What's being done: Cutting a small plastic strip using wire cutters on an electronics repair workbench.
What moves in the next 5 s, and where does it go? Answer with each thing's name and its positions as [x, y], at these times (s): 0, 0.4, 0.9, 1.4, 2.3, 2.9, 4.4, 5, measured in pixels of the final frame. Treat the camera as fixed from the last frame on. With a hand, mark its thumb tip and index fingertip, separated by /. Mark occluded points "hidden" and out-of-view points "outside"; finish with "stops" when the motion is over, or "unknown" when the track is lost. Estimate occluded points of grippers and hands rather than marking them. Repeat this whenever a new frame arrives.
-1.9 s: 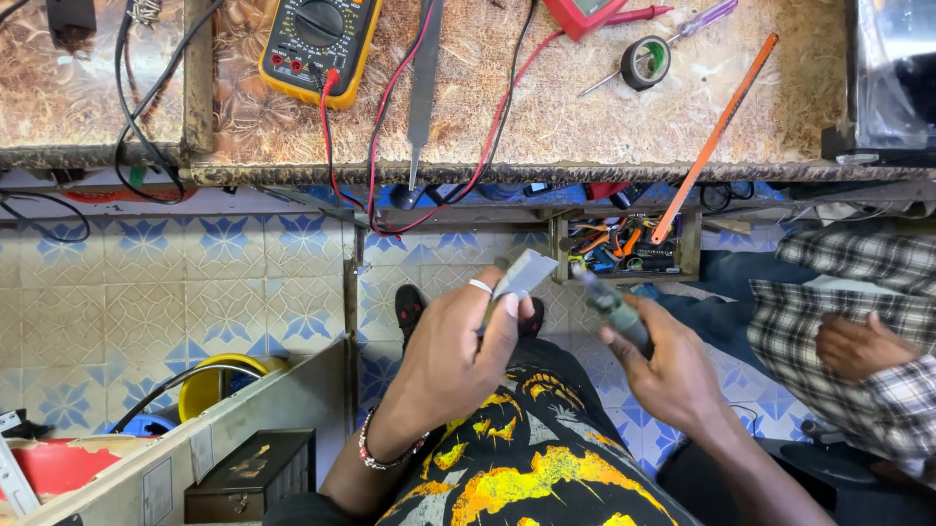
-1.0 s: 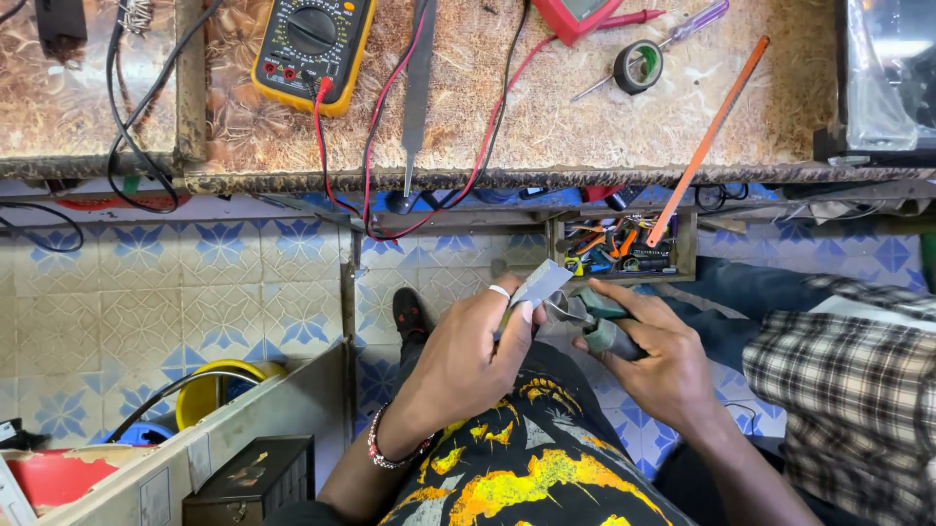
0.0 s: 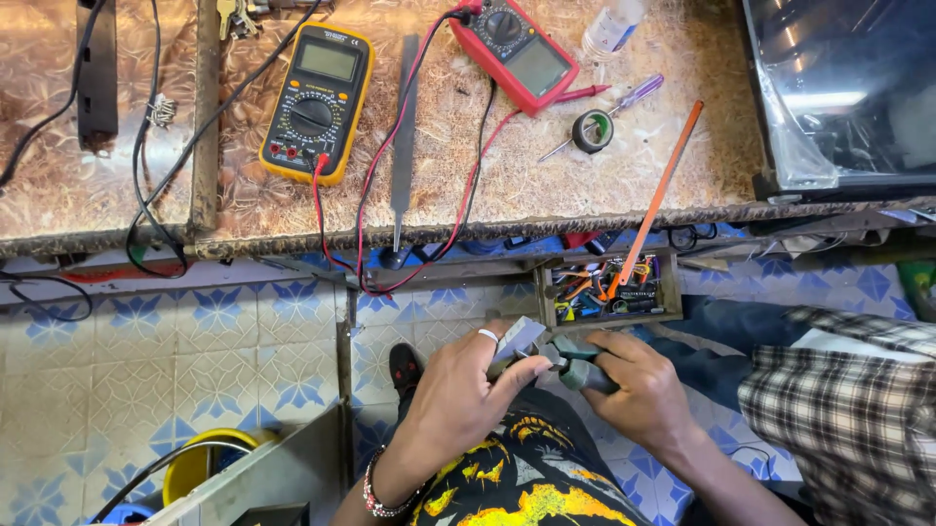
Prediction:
grey plastic strip with white edge: [506, 348] [503, 344] [509, 342] [513, 322] [474, 321] [441, 317] [500, 340] [502, 350]
green-handled wire cutters: [575, 362] [573, 361] [572, 363] [570, 344] [611, 200] [523, 336] [565, 349] [573, 354]
left hand: [542, 362]/[511, 348] [536, 361]/[498, 364] [534, 354]/[500, 356] [520, 337]/[511, 353] [470, 328]/[489, 350] [435, 319]/[462, 332] [499, 345]/[512, 344] [503, 353]/[517, 344]
right hand: [580, 374]/[590, 358] [585, 396]/[602, 341] [589, 380]/[589, 355] [576, 349]/[574, 340] [552, 183]/[581, 174] [520, 364]/[542, 332] [552, 361]/[558, 351] [557, 359]/[581, 365]

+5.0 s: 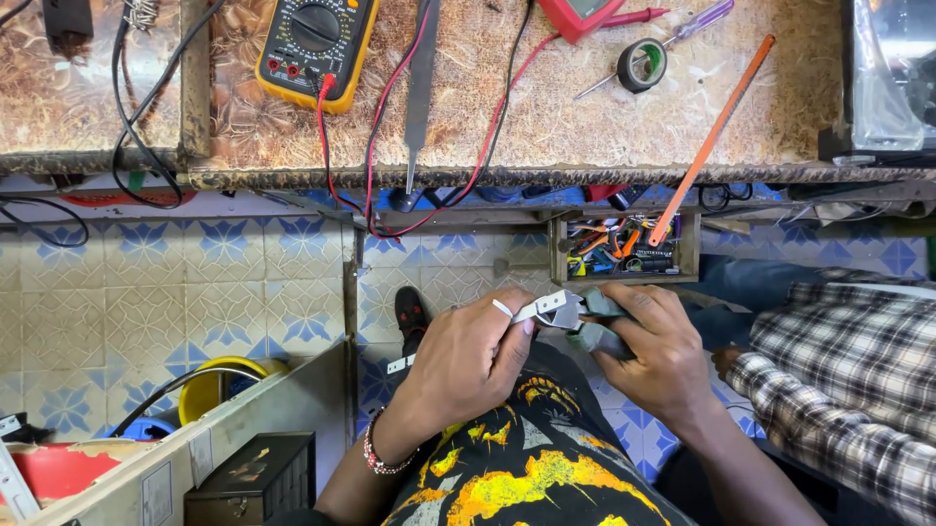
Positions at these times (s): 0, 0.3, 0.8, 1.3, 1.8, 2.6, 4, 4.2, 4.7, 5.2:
left hand: [524, 318]/[539, 308] [539, 329]/[541, 296] [556, 333]/[543, 287] [558, 333]/[530, 323] [561, 332]/[529, 323] [525, 316]/[539, 311] [516, 314]/[530, 313] [515, 317]/[528, 314] [555, 327]/[538, 290] [553, 324]/[534, 303]
right hand: [578, 324]/[602, 332] [583, 319]/[604, 331] [580, 320]/[602, 327] [570, 342]/[589, 324] [580, 342]/[585, 307] [589, 318]/[596, 263] [592, 318]/[600, 317] [590, 317]/[602, 324] [593, 333]/[607, 319] [592, 340]/[601, 295]

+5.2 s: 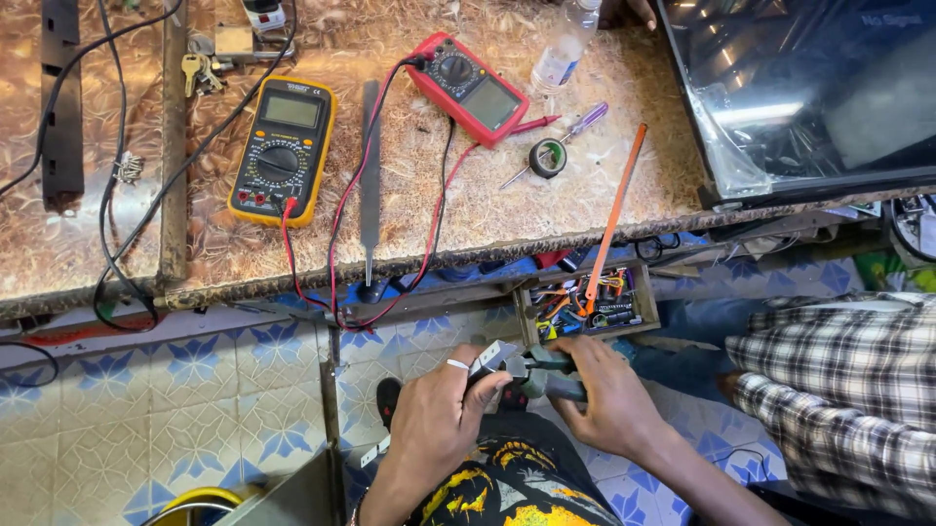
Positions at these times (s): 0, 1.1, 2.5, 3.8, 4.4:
grey plastic strip with white edge: [481, 362] [480, 355] [471, 324] [439, 379] [472, 352]
green-handled wire cutters: [553, 374] [535, 365] [503, 339] [527, 369] [538, 368]
left hand: [501, 380]/[486, 365] [502, 370]/[473, 350] [526, 346]/[526, 363] [459, 378]/[475, 378] [475, 366]/[478, 376]
right hand: [548, 393]/[548, 350] [535, 370]/[541, 366] [523, 346]/[484, 410] [527, 386]/[537, 371] [554, 391]/[552, 354]

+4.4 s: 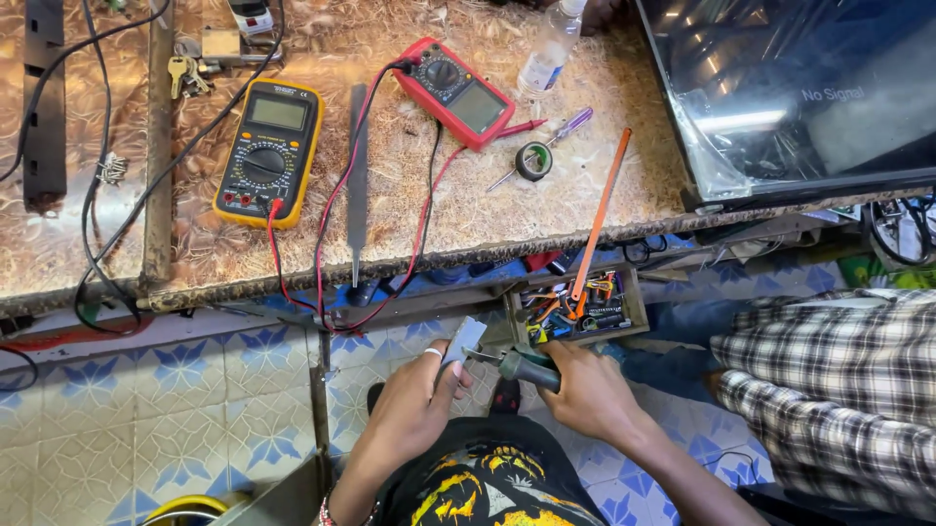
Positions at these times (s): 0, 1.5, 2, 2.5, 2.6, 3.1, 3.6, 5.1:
left hand: [460, 362]/[464, 373] [457, 358]/[460, 353] [455, 355]/[468, 364] [458, 355]/[461, 359] [458, 355]/[452, 358] [443, 360]/[457, 371] [452, 366]/[463, 363] [461, 371]/[474, 364]
right hand: [541, 388]/[539, 352] [535, 389]/[543, 371] [529, 397]/[546, 365] [538, 385]/[543, 365] [538, 387]/[544, 367] [530, 378]/[542, 371] [521, 375]/[536, 371] [526, 359]/[547, 371]

